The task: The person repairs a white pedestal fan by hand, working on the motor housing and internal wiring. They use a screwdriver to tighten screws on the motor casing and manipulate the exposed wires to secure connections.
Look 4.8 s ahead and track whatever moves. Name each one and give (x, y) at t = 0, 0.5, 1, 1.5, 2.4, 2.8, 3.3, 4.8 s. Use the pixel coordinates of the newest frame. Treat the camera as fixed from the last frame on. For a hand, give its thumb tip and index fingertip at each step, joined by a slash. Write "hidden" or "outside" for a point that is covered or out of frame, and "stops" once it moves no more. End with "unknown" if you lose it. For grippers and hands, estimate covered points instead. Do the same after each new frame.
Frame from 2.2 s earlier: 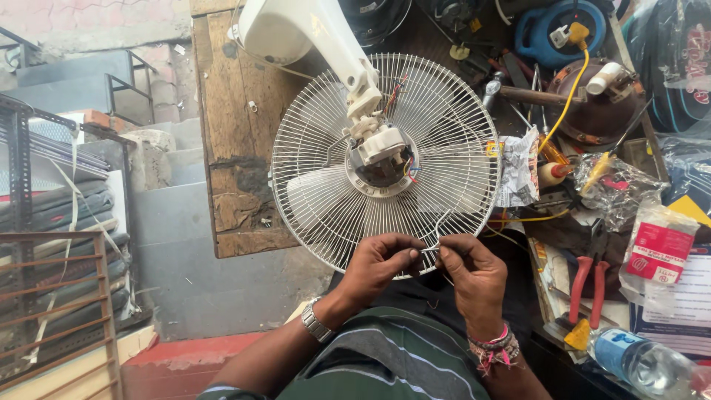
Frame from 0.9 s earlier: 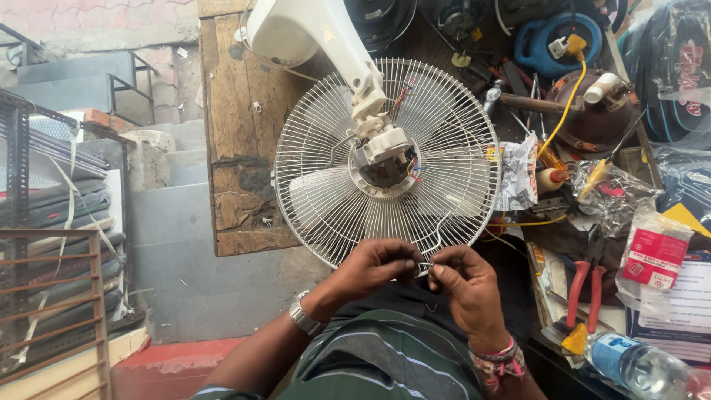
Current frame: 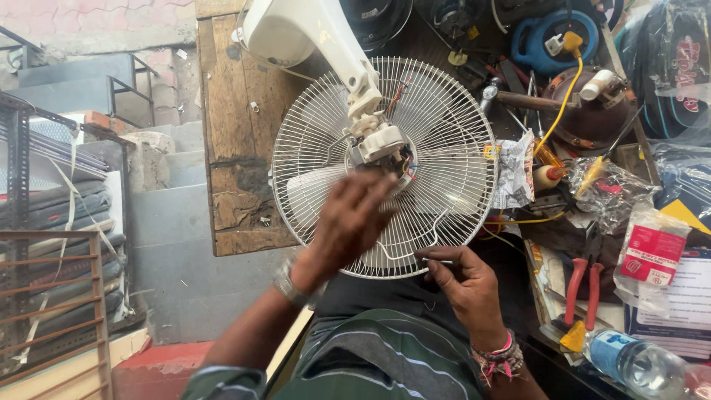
small metal screw: (423, 260) (433, 263) hidden hidden (421, 157) (417, 161) hidden hidden
left hand: (402, 208)/(398, 172) (404, 154)/(394, 156) (430, 137)/(418, 140) (430, 134)/(425, 122) (426, 128)/(431, 118) (424, 127)/(426, 117) stops
right hand: (431, 268)/(427, 259) (429, 270)/(425, 262) (436, 180)/(427, 178) (434, 169)/(428, 168) (433, 171)/(429, 164) (429, 169)/(427, 161) (415, 166)/(415, 164) (559, 215)/(567, 214)

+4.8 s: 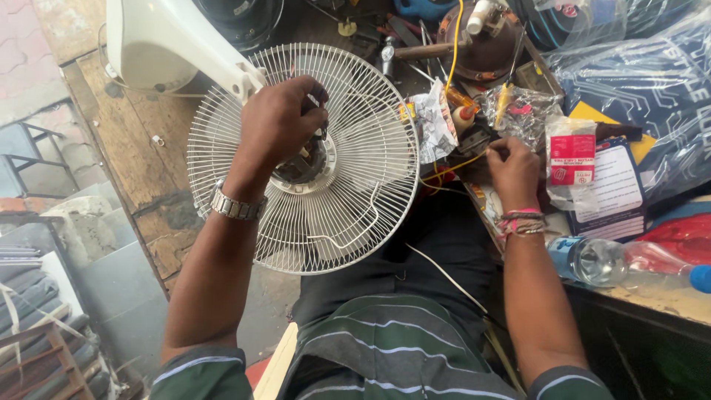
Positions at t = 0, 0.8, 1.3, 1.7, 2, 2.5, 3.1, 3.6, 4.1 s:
orange-handled screwdriver: (459, 99) (462, 98) (549, 49) (279, 115) (262, 102) (259, 124) (258, 111) (250, 119) (259, 148)
left hand: (320, 110)/(320, 99) (318, 113)/(311, 85) (324, 114)/(335, 115) (328, 120)/(331, 130) (323, 116)/(330, 132) (334, 119)/(327, 124) (313, 132)/(306, 131) (312, 142)/(298, 130) (317, 146)/(315, 138)
right hand: (488, 150)/(495, 147) (480, 119)/(478, 98) (585, 26)/(557, 41) (316, 97)/(330, 25) (297, 97)/(296, 27) (282, 129)/(270, 53) (255, 130)/(220, 62) (281, 115)/(260, 90) (266, 124)/(243, 101)

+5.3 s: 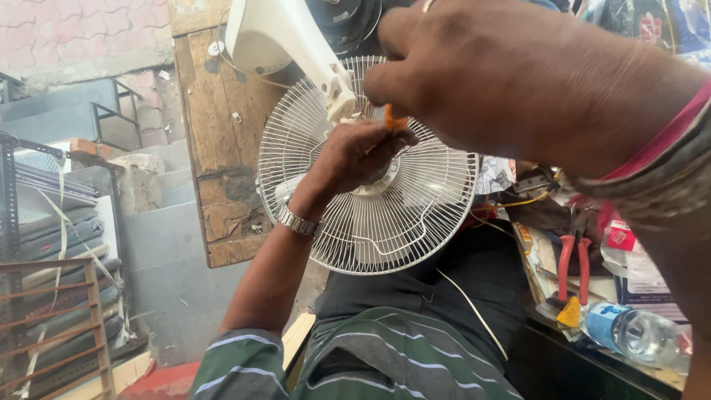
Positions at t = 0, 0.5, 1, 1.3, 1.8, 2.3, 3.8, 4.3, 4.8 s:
orange-handled screwdriver: (394, 117) (394, 117) (394, 117) (394, 116) (391, 109) (388, 101) (404, 91) (403, 93) (413, 83)
left hand: (403, 146)/(411, 138) (407, 150)/(402, 143) (406, 149)/(407, 141) (403, 150)/(405, 142) (405, 149)/(402, 145) (409, 146)/(412, 137) (401, 143)/(391, 148) (404, 145)/(393, 147) (410, 144)/(417, 136)
right hand: (388, 90)/(391, 69) (390, 107)/(438, 82) (387, 93)/(429, 84) (393, 117)/(382, 74) (398, 116)/(440, 91) (394, 105)/(436, 79) (392, 109)/(408, 39) (386, 112)/(394, 46) (393, 112)/(385, 55)

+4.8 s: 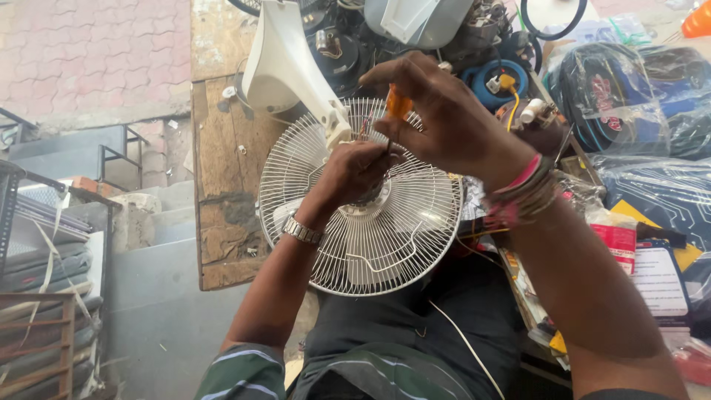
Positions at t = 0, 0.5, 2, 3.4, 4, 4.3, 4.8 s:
left hand: (397, 163)/(402, 156) (397, 162)/(395, 158) (396, 163)/(393, 161) (397, 156)/(396, 154) (397, 158)/(390, 161) stops
right hand: (381, 125)/(373, 77) (383, 128)/(360, 87) (387, 128)/(365, 77) (375, 124)/(370, 67) (383, 126)/(374, 81) (372, 124)/(375, 66) (375, 125)/(371, 75)

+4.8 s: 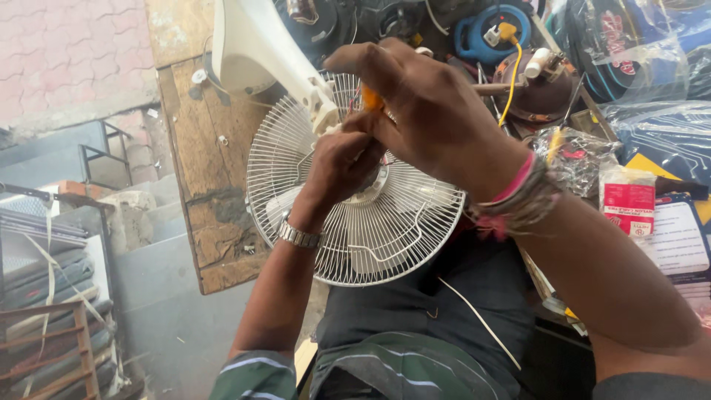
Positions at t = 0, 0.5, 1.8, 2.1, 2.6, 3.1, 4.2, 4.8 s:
orange-handled screwdriver: (372, 100) (375, 97) (358, 96) (367, 94) (373, 92) (364, 90) (387, 91) (380, 92)
right hand: (357, 116)/(343, 60) (364, 118)/(345, 66) (524, 221)/(531, 199) (532, 216)/(530, 209) (534, 217)/(546, 177) (367, 108)/(324, 47) (365, 111)/(355, 56) (374, 119)/(354, 66)

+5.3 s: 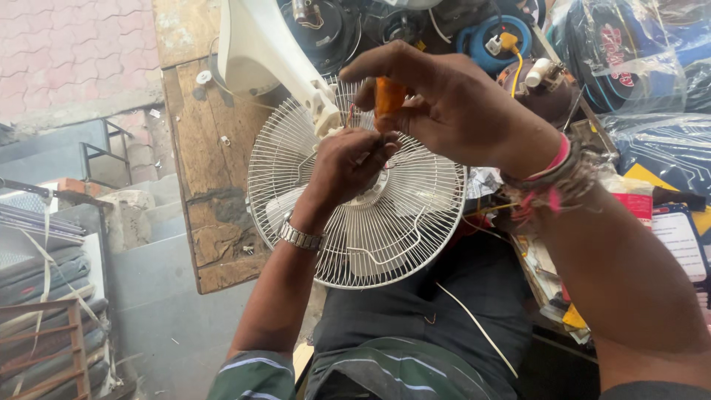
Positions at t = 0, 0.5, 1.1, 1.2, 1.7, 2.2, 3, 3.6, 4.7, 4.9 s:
right hand: (377, 119)/(352, 61) (366, 118)/(357, 45) (387, 118)/(363, 73) (393, 110)/(360, 69) (374, 120)/(363, 61) (376, 118)/(354, 65) (381, 124)/(354, 66) (379, 117)/(362, 59) (379, 108)/(347, 66) (380, 117)/(345, 82)

